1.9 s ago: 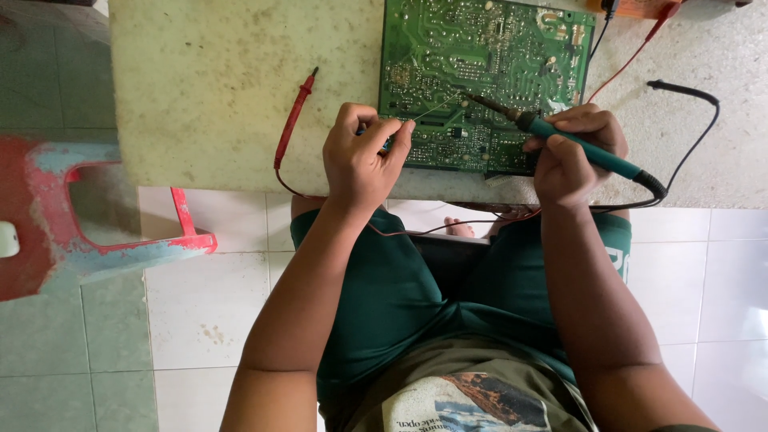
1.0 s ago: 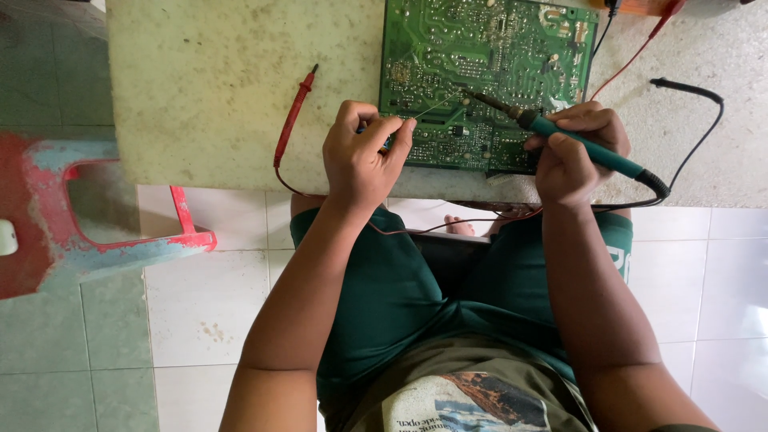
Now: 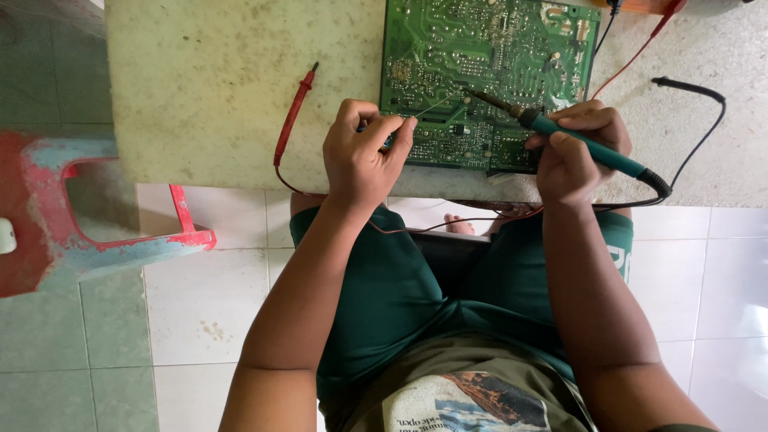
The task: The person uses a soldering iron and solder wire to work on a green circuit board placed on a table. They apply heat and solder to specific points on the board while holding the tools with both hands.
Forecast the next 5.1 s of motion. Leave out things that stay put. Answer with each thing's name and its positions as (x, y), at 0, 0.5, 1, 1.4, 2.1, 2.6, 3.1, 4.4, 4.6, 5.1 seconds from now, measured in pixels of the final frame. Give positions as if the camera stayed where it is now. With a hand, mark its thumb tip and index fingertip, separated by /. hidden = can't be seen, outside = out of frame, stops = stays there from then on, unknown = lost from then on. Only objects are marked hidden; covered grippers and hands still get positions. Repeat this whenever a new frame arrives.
small blue spool of solder wire: (384, 138) (385, 138) (380, 139) (359, 137) stops
left hand: (408, 117)/(400, 127) (409, 118)/(399, 128) (401, 119)/(393, 131) (387, 120)/(379, 132) stops
right hand: (557, 131)/(570, 133) (556, 131)/(570, 133) (558, 132)/(572, 132) (566, 132)/(579, 129) (561, 138)/(571, 135) (562, 143)/(566, 139) (559, 145)/(564, 141) stops

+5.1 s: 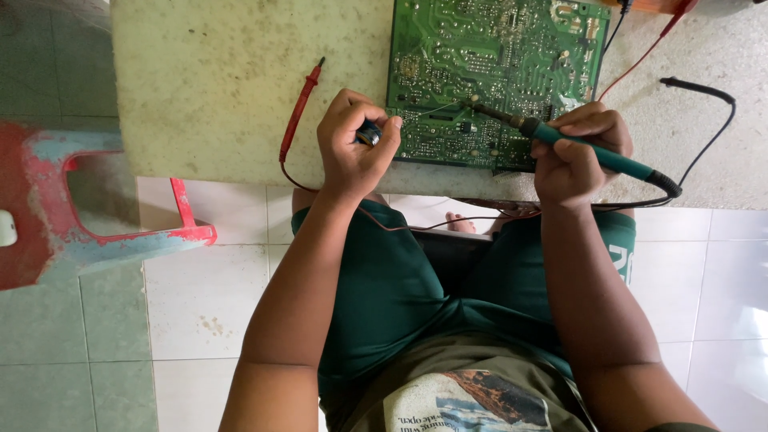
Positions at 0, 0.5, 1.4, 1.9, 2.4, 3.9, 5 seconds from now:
teal soldering iron: (571, 144) (572, 144) (573, 144) (607, 130) (642, 119) (634, 117) (630, 158)
small blue spool of solder wire: (370, 133) (369, 134) (369, 133) (365, 132) (385, 118) (448, 109) (446, 111)
left hand: (395, 118)/(385, 130) (395, 117)/(383, 131) (396, 116)/(384, 130) (389, 112)/(383, 128) (375, 82)/(377, 106) (488, 97)/(465, 106) (481, 101)/(463, 114)
right hand: (563, 147)/(568, 141) (563, 144)/(568, 140) (564, 143)/(569, 139) (607, 128)/(613, 129) (632, 125)/(649, 118) (617, 127)/(636, 102) (615, 149)/(622, 156)

